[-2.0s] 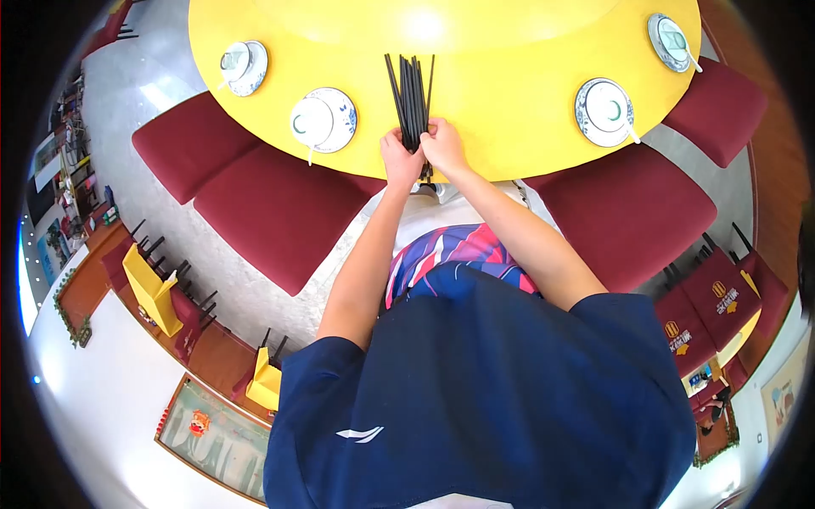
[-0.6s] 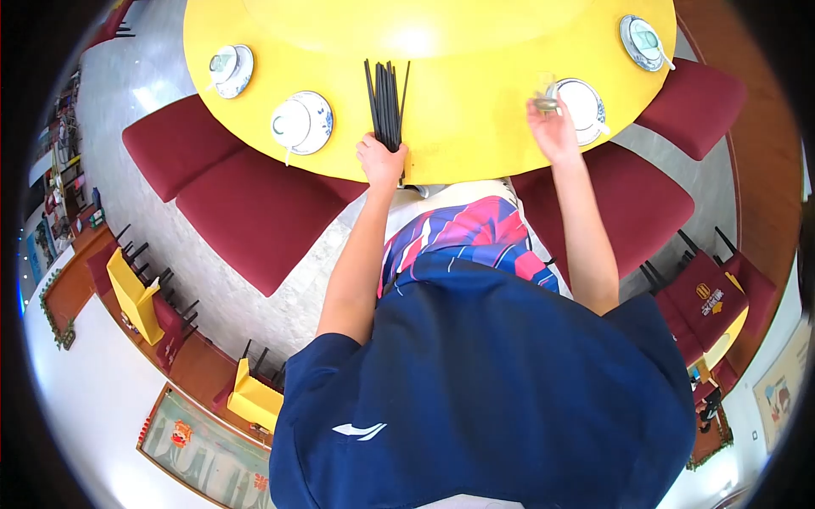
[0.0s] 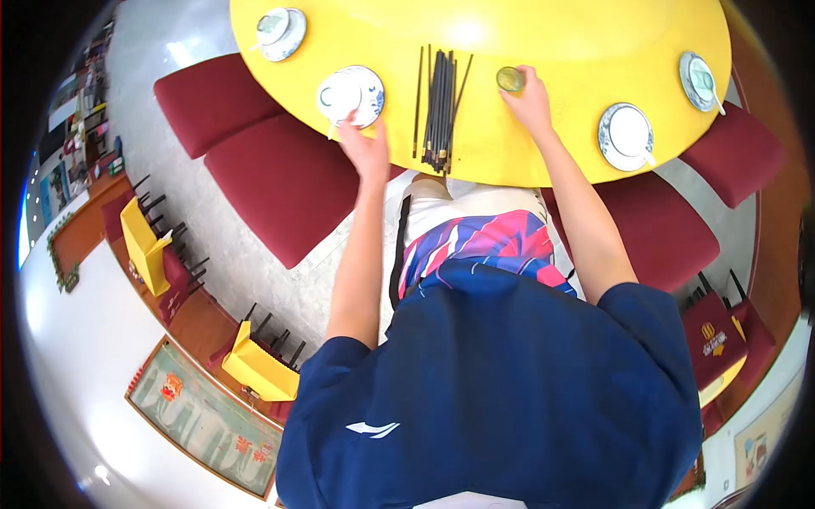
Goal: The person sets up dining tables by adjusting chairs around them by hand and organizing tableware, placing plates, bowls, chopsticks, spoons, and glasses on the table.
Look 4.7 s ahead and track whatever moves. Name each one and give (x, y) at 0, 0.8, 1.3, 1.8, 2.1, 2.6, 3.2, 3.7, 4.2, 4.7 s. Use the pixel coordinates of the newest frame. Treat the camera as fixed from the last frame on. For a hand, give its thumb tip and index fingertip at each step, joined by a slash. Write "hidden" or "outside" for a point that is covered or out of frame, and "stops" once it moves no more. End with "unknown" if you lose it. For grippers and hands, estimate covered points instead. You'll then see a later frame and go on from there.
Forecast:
small clear glass: (331, 97) (389, 102) (504, 119) (497, 103) stops
white ceramic spoon: (644, 153) (644, 153) (644, 153) (644, 153) (645, 153) (620, 116) (526, 108) (508, 110) (520, 101) (534, 92)
left hand: (380, 120)/(355, 110) (385, 116)/(372, 94) (510, 132)/(501, 108) (506, 117)/(481, 80) (502, 117)/(485, 81) (500, 124)/(480, 92) (497, 123)/(483, 102) (487, 143)/(485, 129) (417, 135)/(420, 129) (331, 137)/(322, 136)
right hand: (503, 88)/(520, 69) (525, 153)/(549, 129) (561, 140)/(567, 124) (648, 163)/(663, 172) (650, 159)/(652, 162) (615, 150)/(618, 151) (545, 137)/(548, 132) (518, 127)/(518, 122) (488, 95)/(491, 93) (558, 113)/(559, 105)

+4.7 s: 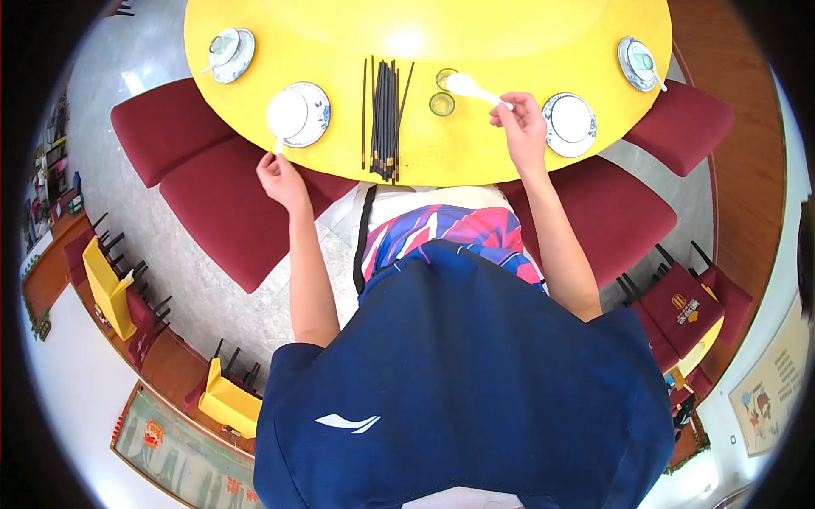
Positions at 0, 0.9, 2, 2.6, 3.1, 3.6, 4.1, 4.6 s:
white ceramic spoon: (280, 135) (294, 136) (472, 94) stops
small white bowl with blue rim: (570, 120) (570, 120) (570, 120) (570, 120) (570, 114) (513, 101) (504, 91) hidden
small white bowl with blue rim: (288, 113) (288, 113) (288, 113) (288, 113) (288, 113) (287, 110) (408, 73) (506, 92)
left hand: (281, 154)/(273, 154) (288, 160)/(294, 158) (430, 138)/(435, 135) (292, 157)/(301, 160) (277, 136)/(292, 142) (276, 129)/(283, 135) (382, 82)/(383, 96) (485, 88)/(475, 99)
right hand: (498, 106)/(498, 99) (460, 124)/(468, 124) (468, 108)/(467, 112) (534, 122)/(527, 138) (570, 126)/(559, 135) (521, 114)/(515, 128) (511, 117)/(497, 132) (558, 152)/(541, 160)

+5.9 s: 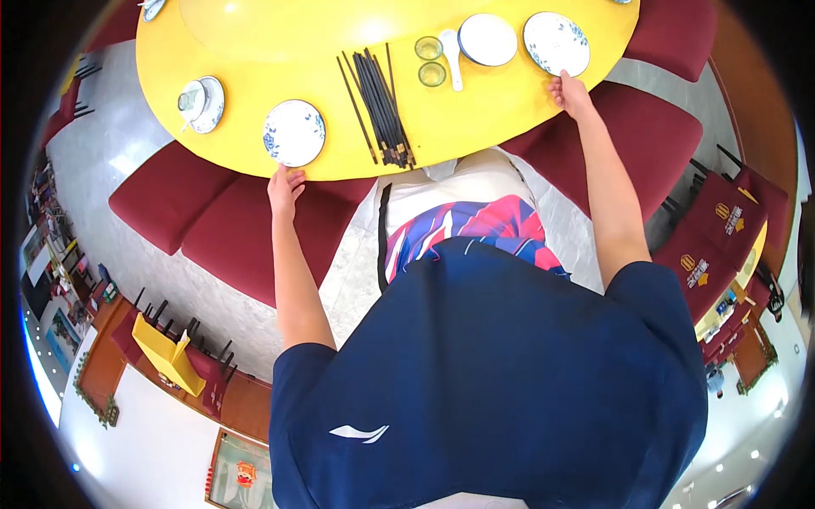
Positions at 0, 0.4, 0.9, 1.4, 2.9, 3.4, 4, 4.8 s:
blue and white floral plate: (294, 134) (296, 132) (403, 145) (488, 142) (549, 41) stops
left hand: (282, 163)/(292, 166) (282, 159)/(290, 161) (363, 167)/(370, 169) (439, 147)/(438, 156) (498, 111)/(495, 125) (257, 203)/(262, 199) (192, 114)/(175, 99) (195, 103)/(188, 91)
right hand: (561, 70)/(553, 80) (538, 110)/(530, 123) (445, 160)/(446, 159) (534, 141)/(537, 145) (603, 50)/(594, 51) (611, 84)/(607, 81) (549, 227)/(559, 219) (501, 231)/(518, 222)

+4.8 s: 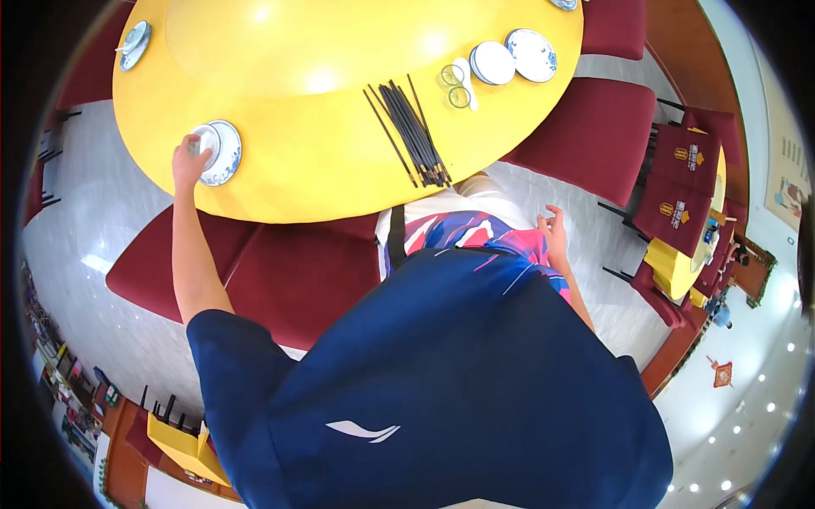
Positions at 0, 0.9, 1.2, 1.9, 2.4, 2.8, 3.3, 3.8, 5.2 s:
small clear glass: (195, 145) (453, 141) (433, 127) (427, 83) stops
white ceramic spoon: hidden (439, 143) (412, 139) (390, 167) (446, 142) (483, 111) (474, 81) (464, 74) (468, 83)
small white bowl with blue rim: (205, 146) (205, 146) (205, 146) (205, 146) (205, 146) (205, 146) (205, 146) (205, 146) (234, 155)
blue and white floral plate: (219, 153) (219, 153) (219, 153) (219, 153) (219, 153) (219, 153) (219, 153) (219, 153) (237, 149)
left hand: (207, 149)/(197, 137) (439, 139)/(440, 124) (411, 134)/(416, 122) (383, 168)/(395, 168) (451, 151)/(440, 133) (472, 124)/(464, 114) (312, 174)/(312, 169) (327, 194)/(328, 189) (236, 169)/(239, 182)
right hand: (541, 218)/(549, 207) (458, 125)/(448, 122) (436, 140)/(429, 119) (438, 93)/(428, 72) (449, 173)/(445, 178) (480, 144)/(479, 151) (486, 100)/(487, 109) (471, 89)/(473, 99) (483, 163)/(482, 170)

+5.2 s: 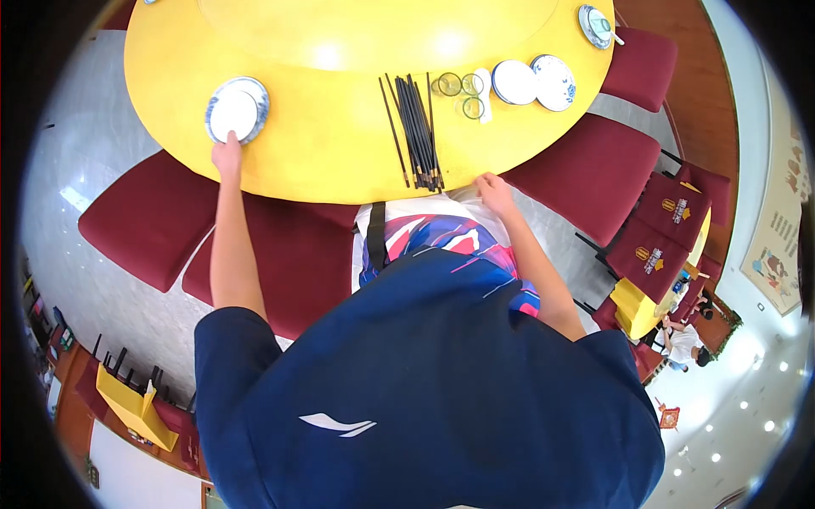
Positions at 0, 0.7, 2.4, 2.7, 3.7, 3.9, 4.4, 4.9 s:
small white bowl with blue rim: (233, 115) (320, 149) (517, 82) stops
blue and white floral plate: (238, 109) (318, 141) (553, 110) (574, 107) (553, 86) stops
left hand: (233, 129)/(232, 144) (318, 161)/(318, 176) (554, 108)/(549, 104) (565, 106)/(559, 106) (548, 105)/(544, 119) (535, 143)/(534, 157) (444, 282)/(452, 286) (506, 306)/(504, 302)
right hand: (479, 177)/(477, 183) (346, 144)/(358, 150) (560, 97)/(551, 91) (602, 101)/(597, 98) (578, 79)/(579, 72) (617, 123)/(619, 114) (648, 187)/(649, 182) (634, 60)/(638, 56)

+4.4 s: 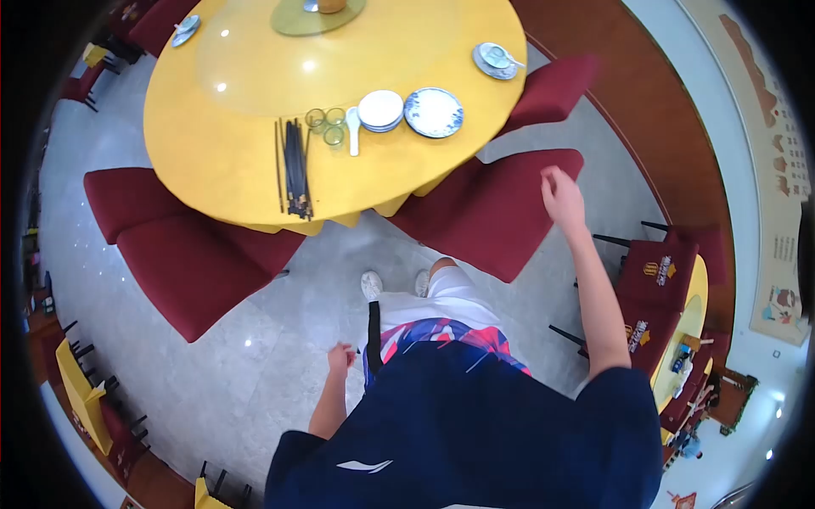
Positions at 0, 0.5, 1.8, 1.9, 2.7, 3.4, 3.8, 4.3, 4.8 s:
white ceramic spoon: (512, 60) (514, 60) (353, 126) (352, 124) (352, 117) (351, 124) (356, 135) stops
left hand: (338, 339)/(349, 345) (390, 366)/(392, 363) (330, 382)/(333, 381) (337, 386)/(340, 387) (322, 359)/(327, 357) (304, 356)/(308, 356) (356, 295)/(359, 296) (518, 161)/(513, 158) (508, 62)/(495, 48)
right hand: (545, 178)/(546, 172) (527, 69)/(534, 65) (359, 148)/(352, 157) (356, 142)/(348, 150) (347, 128)/(344, 136) (351, 139)/(362, 151) (475, 244)/(473, 246) (622, 256)/(617, 259) (610, 254)/(607, 258)

